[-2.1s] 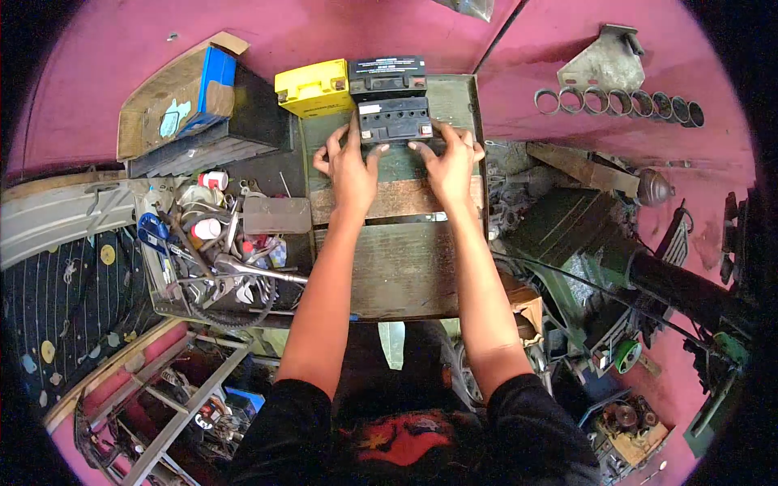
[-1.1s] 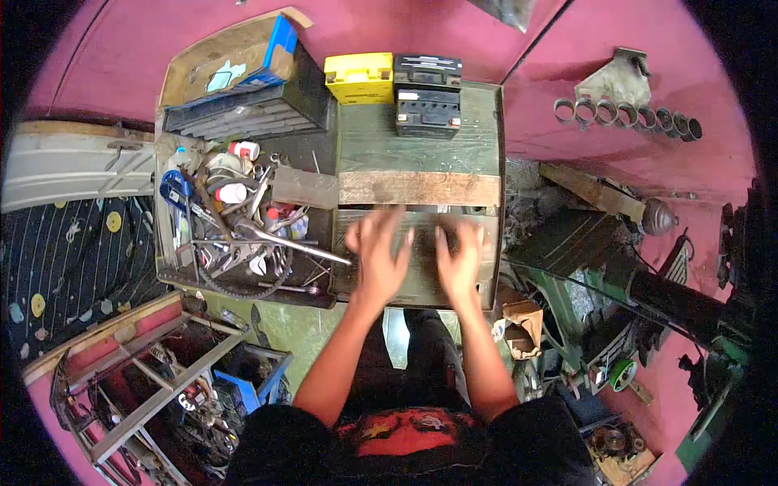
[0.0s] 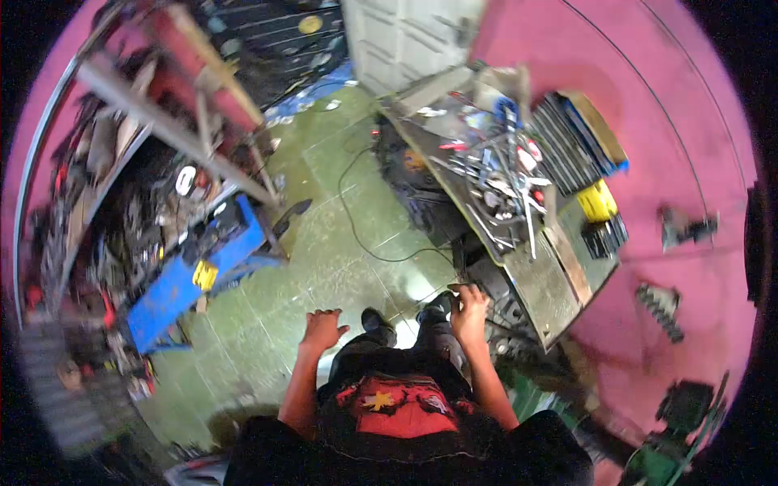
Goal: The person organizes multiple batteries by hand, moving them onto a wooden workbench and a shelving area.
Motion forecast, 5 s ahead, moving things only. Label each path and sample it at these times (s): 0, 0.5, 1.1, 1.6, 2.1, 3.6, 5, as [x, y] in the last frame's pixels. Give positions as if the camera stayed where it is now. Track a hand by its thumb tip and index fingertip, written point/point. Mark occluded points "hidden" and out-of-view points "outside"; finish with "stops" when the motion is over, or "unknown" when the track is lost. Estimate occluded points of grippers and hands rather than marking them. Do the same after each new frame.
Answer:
black battery with colorful side label: hidden [208, 241] [208, 241] [208, 241] [208, 241] [207, 252] [366, 280]
left hand: [348, 328]/[339, 312] [307, 355]/[294, 349] [257, 332]/[247, 330] [223, 311]/[217, 308] [201, 274]/[196, 261] [204, 264]/[201, 248] [336, 287]/[357, 267]
right hand: [458, 303]/[453, 288] [324, 284]/[315, 280] [261, 226]/[257, 223] [235, 223]/[232, 219] [225, 256]/[222, 242] [215, 259]/[208, 244] [360, 314]/[377, 287]

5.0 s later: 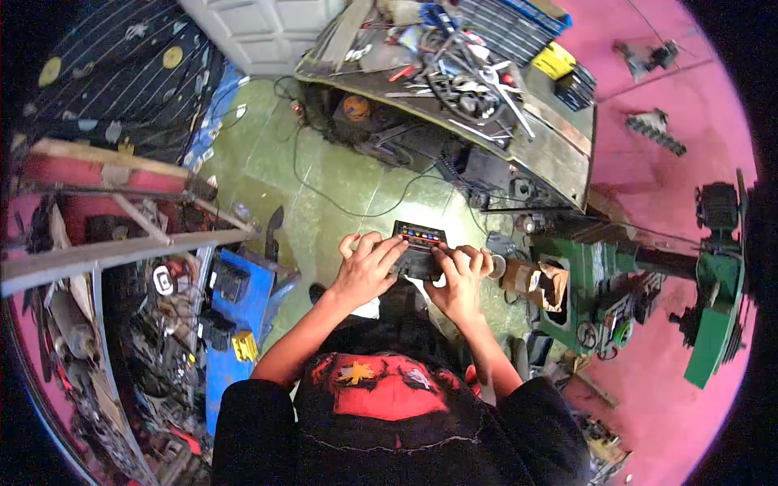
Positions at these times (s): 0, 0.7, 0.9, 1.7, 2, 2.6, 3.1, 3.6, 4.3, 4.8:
black battery with colorful side label: [418, 250] [453, 259] [459, 251] [562, 137] [564, 112] [556, 90] [552, 88] [553, 77] stops
left hand: [393, 275]/[404, 244] [423, 269]/[449, 241] [429, 258]/[458, 231] [545, 140]/[561, 120] [548, 112]/[560, 94] [546, 91]/[552, 75] [540, 89]/[550, 72] [544, 79]/[551, 70] [542, 86]/[553, 73] [542, 79]/[550, 71]
right hand: [432, 284]/[435, 251] [451, 295]/[474, 263] [456, 286]/[481, 254] [565, 163]/[575, 137] [568, 131]/[576, 109] [565, 106]/[569, 87] [561, 106]/[564, 87] [561, 93]/[563, 77] [552, 99]/[552, 85] [550, 95]/[553, 81]

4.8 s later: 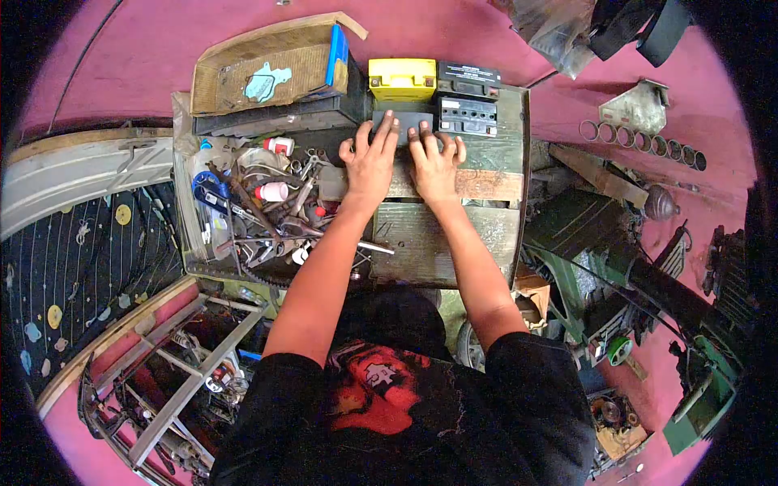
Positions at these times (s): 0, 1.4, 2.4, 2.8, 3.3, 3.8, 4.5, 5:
black battery with colorful side label: [404, 126] [404, 108] [404, 108] [404, 108] [404, 108] [404, 108] hidden hidden
left hand: [386, 148]/[394, 122] [418, 143]/[425, 113] [443, 130]/[453, 115] [426, 228]/[430, 198] [327, 332]/[319, 318] [335, 409]/[324, 406] [343, 415]/[341, 414] [303, 429]/[300, 428]
right hand: [416, 155]/[409, 130] [452, 146]/[456, 117] [479, 142]/[482, 117] [454, 191]/[481, 164] [381, 250]/[375, 231] [323, 367]/[308, 359] [300, 394]/[292, 388] [260, 395]/[252, 392]

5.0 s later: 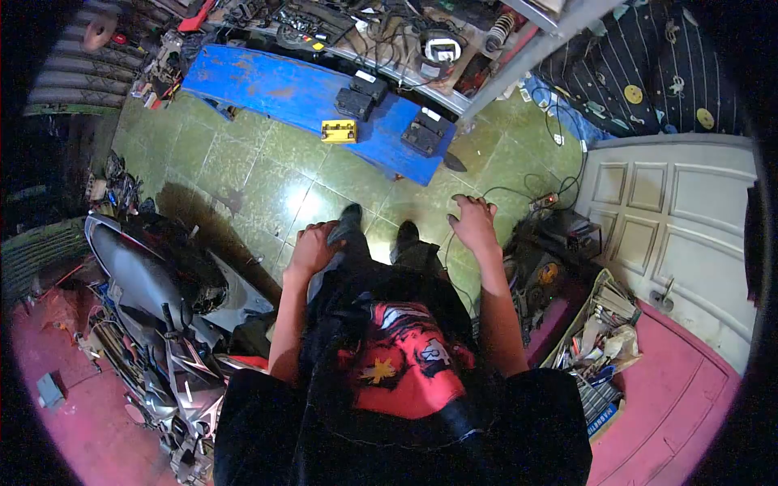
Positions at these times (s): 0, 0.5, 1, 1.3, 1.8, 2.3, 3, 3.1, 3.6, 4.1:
black battery with pale red side label: [354, 104] [354, 104] [354, 104] [356, 104] [355, 104] [356, 109] [347, 104] [346, 106] [388, 173] [448, 312]
left hand: [344, 242]/[337, 222] [321, 165]/[324, 146] [336, 113]/[341, 92] [337, 113]/[343, 95] [341, 103]/[348, 90] [344, 103]/[350, 95] [332, 118]/[334, 93] [328, 119]/[334, 94] [362, 181]/[382, 157] [426, 300]/[458, 299]
right hand: [448, 218]/[454, 198] [386, 188]/[396, 168] [366, 127]/[369, 111] [359, 126]/[366, 104] [359, 119]/[368, 97] [367, 115]/[371, 102] [359, 118]/[363, 100] [359, 122]/[363, 104] [392, 202]/[409, 176] [428, 335]/[458, 328]

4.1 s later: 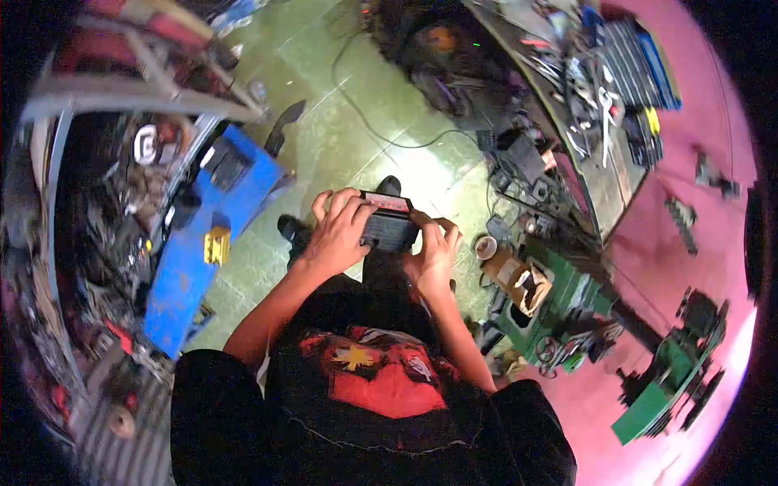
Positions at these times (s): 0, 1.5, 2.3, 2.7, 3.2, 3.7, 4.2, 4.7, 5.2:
black battery with pale red side label: [388, 224] [580, 199] [636, 175] [633, 149] [630, 138] stops
left hand: [364, 244]/[373, 208] [566, 193]/[596, 180] [634, 174]/[650, 164] [633, 146]/[647, 138] [628, 135]/[642, 126] [628, 133]/[640, 127] [631, 134]/[641, 126] [617, 149]/[621, 142] [522, 160]/[521, 155]
right hand: [412, 252]/[415, 216] [572, 233]/[603, 214] [636, 197]/[653, 183] [637, 170]/[651, 158] [637, 158]/[649, 147] [636, 154]/[645, 146] [636, 153]/[645, 145] [627, 165]/[633, 158] [605, 151]/[606, 144]

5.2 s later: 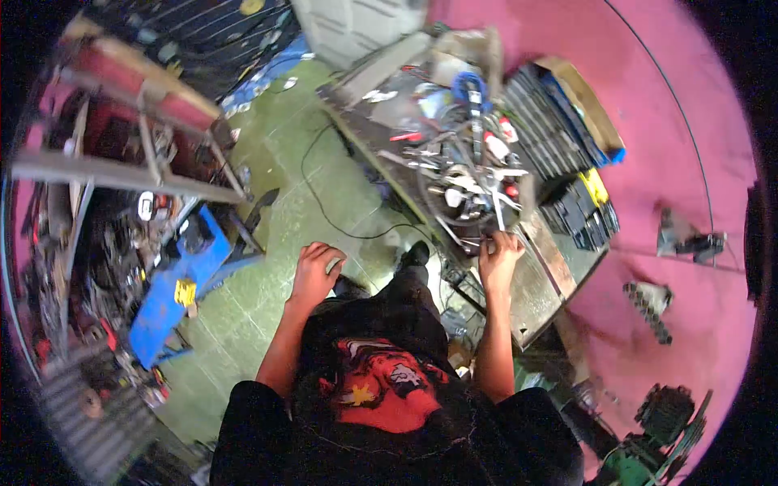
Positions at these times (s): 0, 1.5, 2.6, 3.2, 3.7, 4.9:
black battery with worn side label: hidden [186, 244] [193, 246] [215, 279] [258, 291] [366, 340]
left hand: [342, 263]/[340, 258] [200, 302]/[194, 294] [196, 255]/[190, 244] [216, 293]/[212, 276] [248, 295]/[254, 278] [343, 318]/[379, 318]
right hand: [483, 244]/[486, 234] [212, 261]/[207, 240] [204, 241]/[201, 232] [229, 293]/[228, 275] [270, 307]/[275, 287] [355, 357]/[389, 352]

